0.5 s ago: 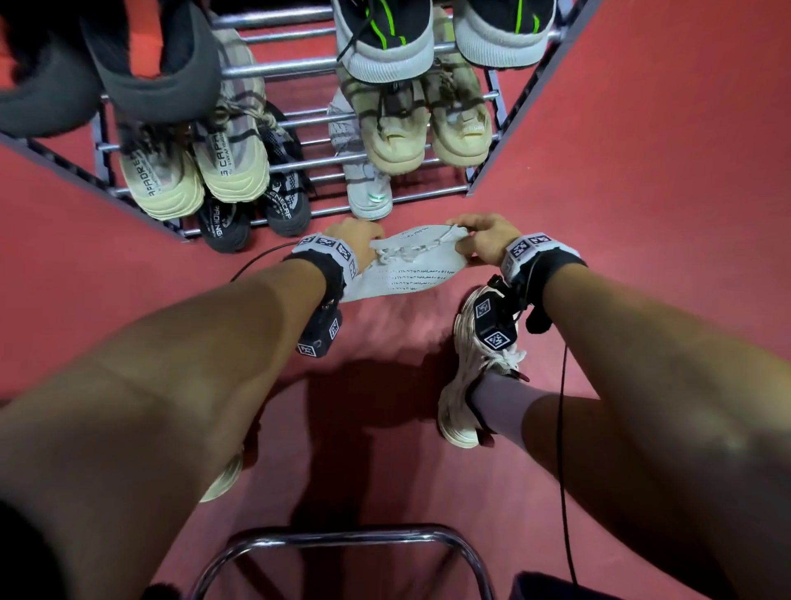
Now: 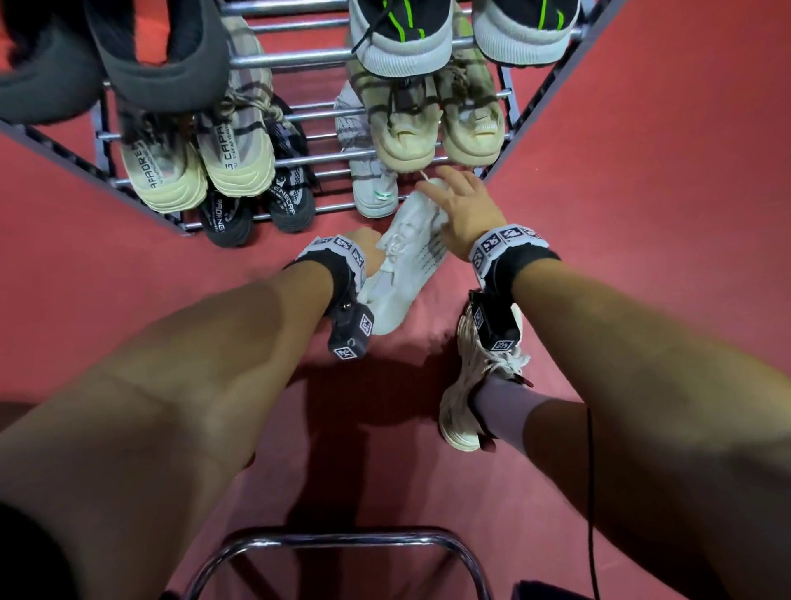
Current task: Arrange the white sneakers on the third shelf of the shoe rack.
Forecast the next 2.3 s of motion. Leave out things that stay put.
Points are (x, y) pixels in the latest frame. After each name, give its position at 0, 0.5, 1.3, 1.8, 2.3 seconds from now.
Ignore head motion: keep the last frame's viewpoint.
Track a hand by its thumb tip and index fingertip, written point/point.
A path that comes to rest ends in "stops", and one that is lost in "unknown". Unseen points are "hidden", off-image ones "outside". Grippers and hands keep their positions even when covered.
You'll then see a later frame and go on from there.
white sneaker: (405, 257) (422, 222) (431, 188) (437, 186) (441, 178)
left hand: (383, 253)/(378, 264) (402, 221)/(400, 220) (391, 192)/(379, 174) (389, 198)/(377, 182) (393, 194)/(370, 188)
right hand: (451, 228)/(424, 184) (434, 264)/(441, 246) (450, 203)/(450, 188) (424, 205)/(456, 175) (436, 194)/(452, 172)

